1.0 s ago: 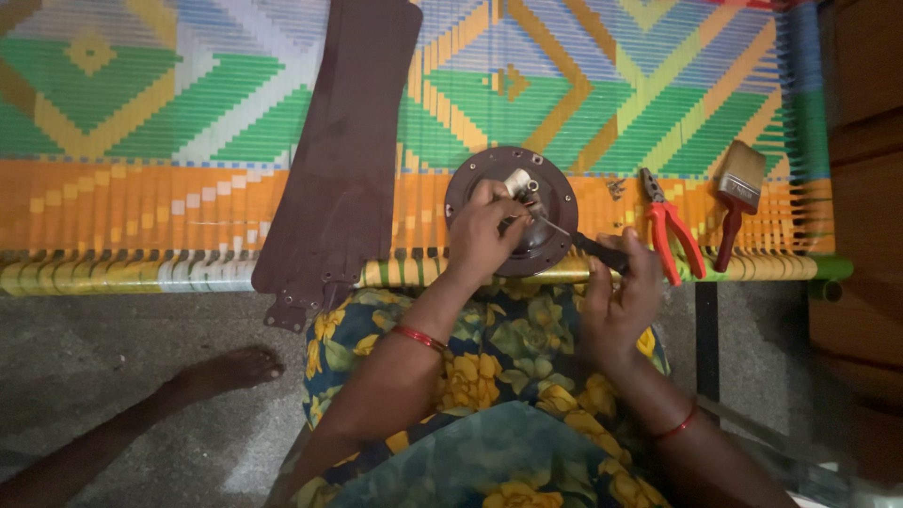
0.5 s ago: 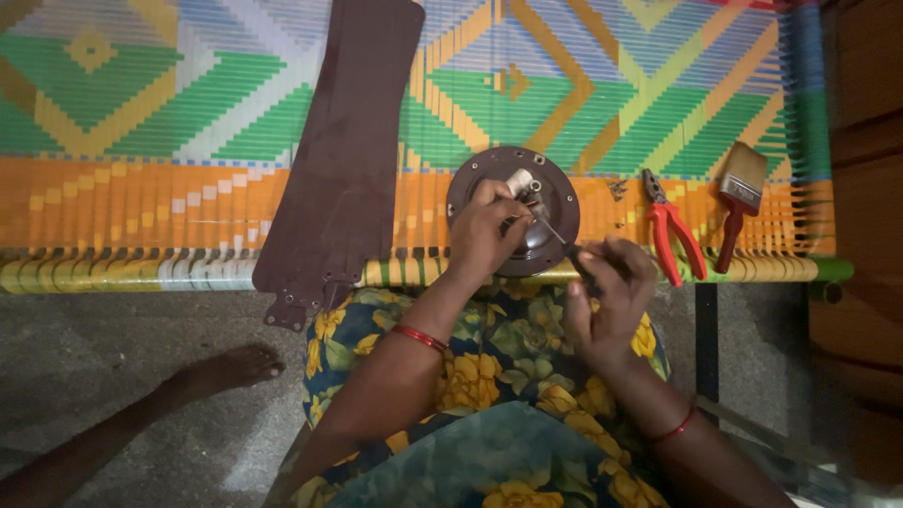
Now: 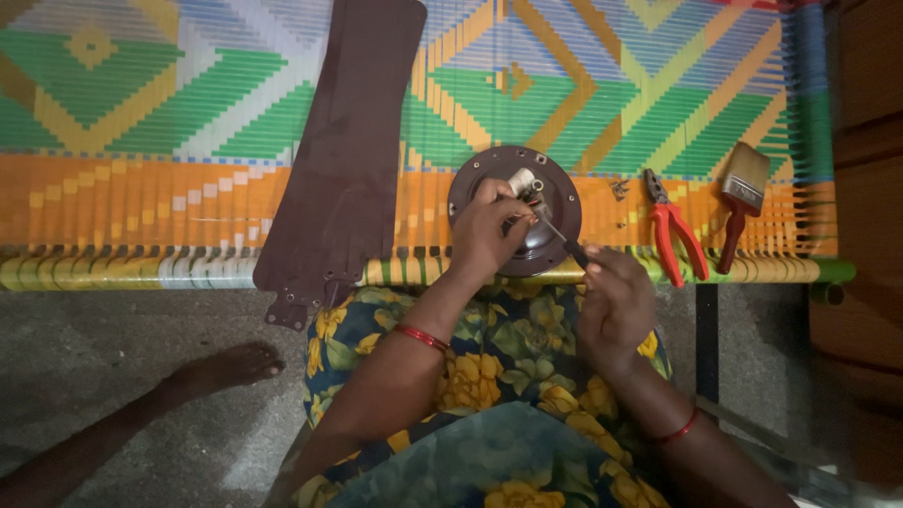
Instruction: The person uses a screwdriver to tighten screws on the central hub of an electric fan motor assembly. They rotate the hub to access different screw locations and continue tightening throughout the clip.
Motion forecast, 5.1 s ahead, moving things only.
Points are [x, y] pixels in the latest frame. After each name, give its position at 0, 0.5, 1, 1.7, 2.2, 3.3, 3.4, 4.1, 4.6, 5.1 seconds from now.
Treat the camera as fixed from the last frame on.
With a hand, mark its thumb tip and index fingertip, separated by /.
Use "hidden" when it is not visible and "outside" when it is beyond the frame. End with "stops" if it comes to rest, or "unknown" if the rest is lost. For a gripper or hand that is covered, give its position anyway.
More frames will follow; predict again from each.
black-handled screwdriver: [573, 250] [573, 256] [573, 250] [568, 249] [571, 250] [566, 242] [565, 242] [689, 233] hidden hidden
right hand: [591, 271]/[591, 265] [574, 277]/[594, 261] [599, 274]/[590, 267] [590, 277]/[576, 256] [589, 274]/[572, 265] [581, 270]/[575, 264] [576, 268]/[575, 264] [675, 234]/[701, 214] [536, 238]/[544, 208] [550, 227]/[552, 208]

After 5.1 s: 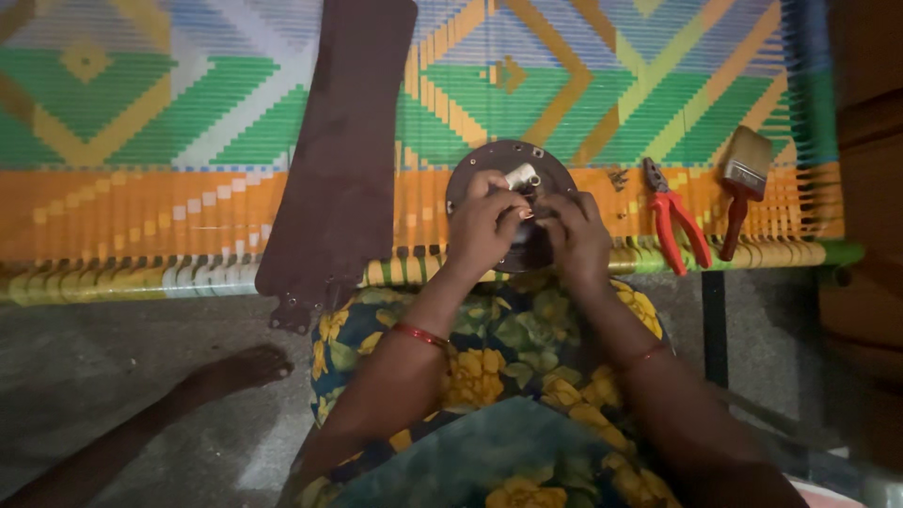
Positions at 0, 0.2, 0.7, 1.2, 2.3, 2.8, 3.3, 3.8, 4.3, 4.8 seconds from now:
black-handled screwdriver: hidden hidden hidden hidden hidden [614, 254] [604, 248] [593, 241] [583, 235] [615, 234]
left hand: [522, 210]/[523, 205] [519, 208]/[520, 203] [513, 200]/[516, 200] [515, 205]/[515, 203] [518, 208]/[519, 205] [522, 209]/[523, 206] [519, 208]/[520, 204] [524, 210]/[522, 206] [506, 197]/[512, 184] [488, 215]/[491, 218]
right hand: [544, 220]/[545, 201] [546, 218]/[546, 200] [546, 219]/[549, 201] [535, 217]/[539, 194] [535, 214]/[530, 195] [537, 214]/[541, 199] [551, 215]/[543, 197] [538, 213]/[540, 207] [561, 225]/[574, 199] [597, 240]/[606, 217]

